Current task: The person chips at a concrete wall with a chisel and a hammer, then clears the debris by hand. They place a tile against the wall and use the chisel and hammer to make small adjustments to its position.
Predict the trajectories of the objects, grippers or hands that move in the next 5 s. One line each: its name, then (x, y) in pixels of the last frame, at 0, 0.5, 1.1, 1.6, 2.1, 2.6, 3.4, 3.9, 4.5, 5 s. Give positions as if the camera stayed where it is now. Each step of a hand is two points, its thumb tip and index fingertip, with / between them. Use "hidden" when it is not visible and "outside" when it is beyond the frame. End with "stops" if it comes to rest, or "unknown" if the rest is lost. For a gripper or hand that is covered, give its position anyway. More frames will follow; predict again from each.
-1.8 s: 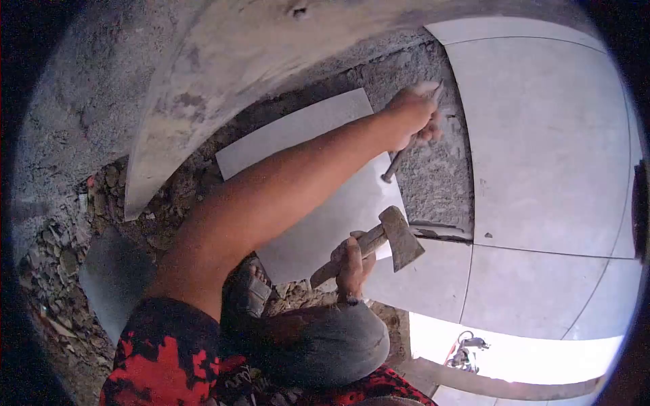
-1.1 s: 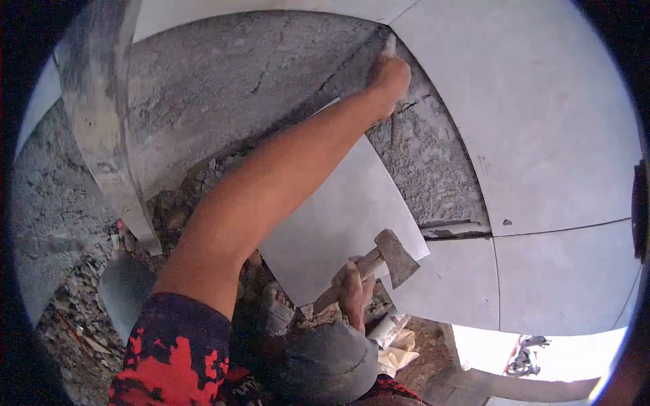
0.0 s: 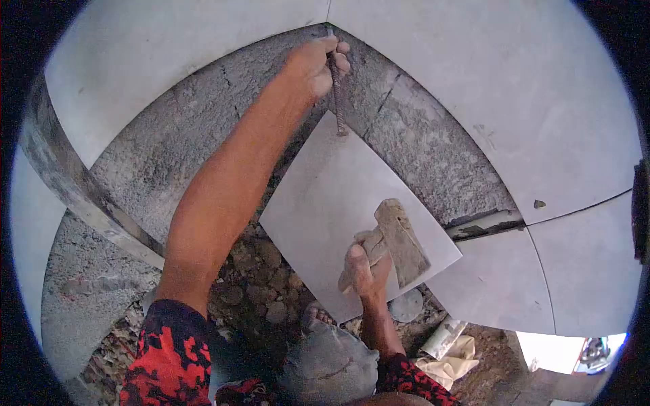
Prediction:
steel rod chisel: (336, 83) (333, 73) (355, 73) (326, 116) (312, 234) (320, 250) (321, 246) (321, 245) (347, 118) (362, 94)
wooden-handled hatchet hammer: (386, 244) (352, 181) (385, 195) (389, 218) (337, 291) (362, 285) (353, 82) (348, 70) (377, 265) (378, 261)
left hand: (332, 41)/(335, 41) (329, 28)/(332, 30) (336, 29)/(338, 27) (312, 82)/(322, 83) (304, 189)/(316, 184) (307, 206)/(321, 188) (301, 202)/(315, 192) (303, 199)/(317, 190) (324, 63)/(332, 53) (346, 42)/(342, 35)
right hand: (356, 247)/(360, 241) (320, 188)/(337, 162) (334, 179)/(345, 181) (345, 218)/(349, 210) (322, 309)/(338, 298) (349, 298)/(355, 290) (356, 113)/(377, 94) (344, 98)/(370, 82) (360, 270)/(377, 255) (359, 272)/(375, 259)

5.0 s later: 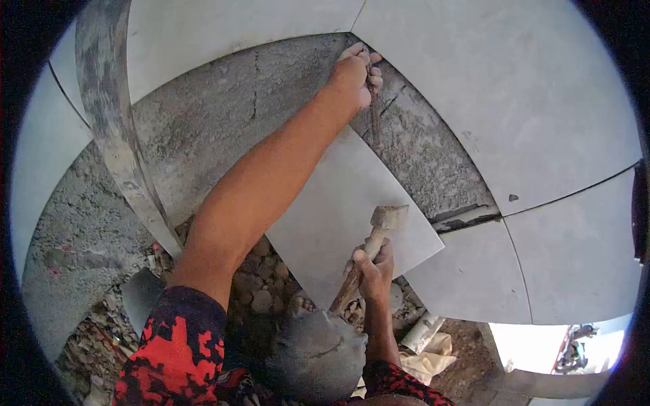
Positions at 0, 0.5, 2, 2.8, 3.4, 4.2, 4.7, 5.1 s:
steel rod chisel: (372, 98) (379, 95) (366, 101) (374, 94) (377, 92) (350, 102) (352, 85) (359, 85)
wooden-handled hatchet hammer: (374, 244) (384, 239) (380, 198) (397, 223) (390, 180) (392, 208) (376, 222) (366, 160)
left hand: (366, 53)/(362, 46) (369, 49)/(372, 41) (367, 52)/(370, 46) (369, 46)/(371, 45) (366, 50)/(368, 47) (357, 58)/(351, 46) (355, 44)/(356, 44) (357, 45)/(359, 46)
right hand: (357, 251)/(369, 243) (370, 246)/(380, 234) (362, 194)/(372, 190) (364, 185)/(369, 181) (349, 170)/(349, 161) (362, 196)/(369, 189) (344, 177)/(352, 170) (344, 164)/(345, 160)

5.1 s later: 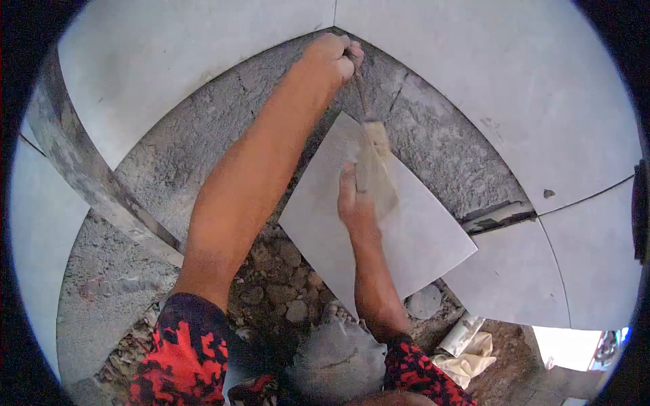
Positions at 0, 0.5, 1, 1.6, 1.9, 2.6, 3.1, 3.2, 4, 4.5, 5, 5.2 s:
steel rod chisel: (359, 81) (362, 81) (356, 87) (358, 84) (346, 82) (345, 81) (341, 69) (343, 71) (342, 97) (355, 107) (357, 107) (353, 99)
wooden-handled hatchet hammer: (374, 167) (395, 207) (402, 234) (386, 196) (384, 200) (380, 210) (349, 151) (371, 213) (394, 209) (406, 252) (401, 243) (393, 258)
left hand: (345, 39)/(347, 39) (341, 42)/(347, 42) (339, 40)/(340, 35) (339, 39)/(342, 38) (334, 42)/(339, 42) (330, 37)/(338, 38) (329, 32)/(329, 32) (330, 32)/(330, 32) (341, 60)/(346, 58) (349, 65)/(340, 49) (360, 60)/(355, 51) (359, 57)/(362, 53)
right hand: (348, 175)/(352, 169) (351, 171)/(356, 172) (368, 226)/(378, 219) (346, 180)/(352, 177) (350, 194)/(356, 191) (343, 211)/(350, 203) (335, 152)/(344, 143) (338, 159)/(349, 144) (351, 215)/(357, 209) (377, 257)/(382, 250) (370, 249)/(375, 241) (360, 232)/(369, 222)

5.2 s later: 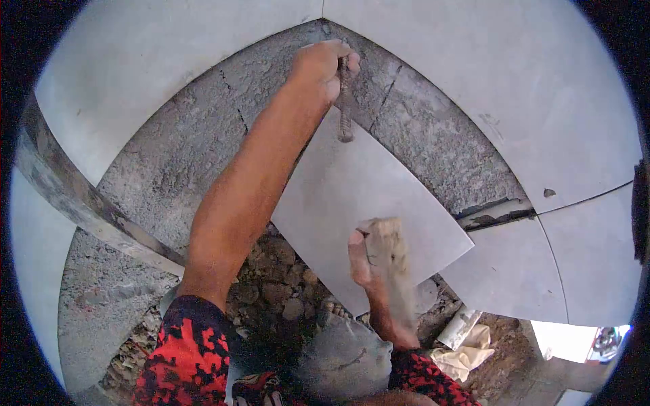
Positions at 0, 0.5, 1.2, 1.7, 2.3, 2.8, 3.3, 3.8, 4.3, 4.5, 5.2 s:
steel rod chisel: (343, 93) (341, 88) (340, 88) (341, 83) (340, 94) (329, 84) (291, 189) (292, 240) (292, 232) (297, 230) (284, 203)
wooden-handled hatchet hammer: (388, 259) (356, 175) (381, 232) (379, 203) (379, 225) (364, 179) (356, 277) (321, 308) hidden hidden hidden
left hand: (349, 50)/(352, 46) (342, 54)/(347, 49) (341, 36)/(348, 40) (339, 37)/(343, 35) (339, 44)/(338, 39) (324, 37)/(326, 37) (296, 148)/(304, 150) (291, 202)/(302, 198) (285, 223)/(298, 203) (291, 224)/(304, 207) (281, 198)/(291, 184)
right hand: (353, 233)/(363, 222) (336, 189)/(346, 178) (339, 205)/(355, 190) (342, 186)/(356, 163) (348, 225)/(352, 222) (336, 179)/(350, 163) (350, 292)/(347, 282) (322, 331)/(323, 325) (319, 337)/(323, 330) (329, 330)/(334, 322) (356, 18)/(342, 1)

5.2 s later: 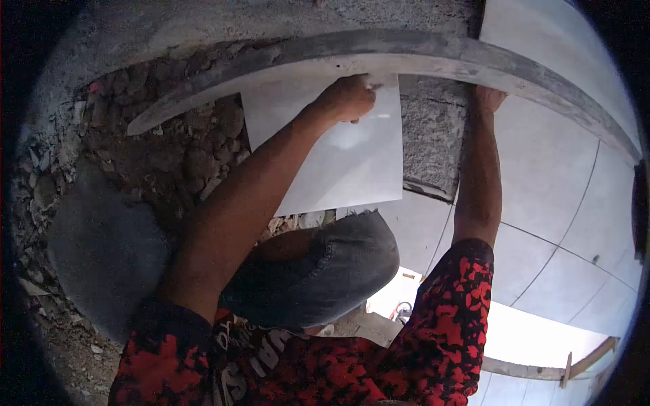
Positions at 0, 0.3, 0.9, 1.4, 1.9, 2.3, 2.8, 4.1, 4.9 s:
steel rod chisel: (355, 97) (354, 102) (356, 111) (363, 131) (428, 90) (437, 87) stops
wooden-handled hatchet hammer: hidden hidden hidden hidden (289, 198) (356, 185) (377, 168) (411, 149) (411, 146)
left hand: (372, 98)/(372, 92) (365, 100)/(369, 96) (368, 112)/(372, 101) (405, 104)/(405, 98) (469, 81)/(466, 73) (474, 77)/(471, 68) (471, 80)/(469, 67) (466, 72)/(469, 67) (464, 67)/(468, 71)
right hand: (476, 71)/(485, 63) (482, 72)/(486, 60) (479, 71)/(484, 60) (255, 240)/(253, 225) (292, 212)/(286, 196) (352, 201)/(353, 187) (374, 174)/(376, 163) (425, 140)/(428, 135) (427, 135)/(427, 130)

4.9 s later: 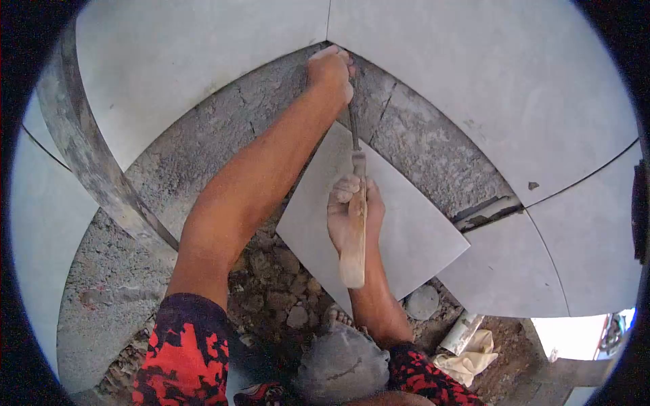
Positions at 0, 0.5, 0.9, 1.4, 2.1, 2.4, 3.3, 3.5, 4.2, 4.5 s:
steel rod chisel: (351, 104) (372, 125) (407, 157) (451, 209) (490, 255) (485, 250) (498, 251) stops
wooden-handled hatchet hammer: (356, 208) (362, 247) (379, 298) (387, 330) (393, 337) (402, 346) (442, 352) (444, 355) (439, 356) (446, 348)
left hand: (341, 57)/(344, 55) (369, 70)/(368, 59) (412, 102)/(407, 87) (470, 153)/(467, 141) (515, 200)/(516, 191) (508, 203)/(503, 184) (514, 210)/(512, 196) (512, 211)/(511, 198) (513, 211)/(512, 200) (518, 211)/(516, 204)
right hand: (372, 174)/(360, 172) (363, 234)/(352, 240) (376, 296)/(367, 294) (384, 327)/(384, 313) (388, 333)/(392, 320) (399, 345)/(404, 331) (444, 349)/(443, 338) (448, 348)/(444, 342) (456, 337)/(451, 330) (465, 325)/(458, 319)

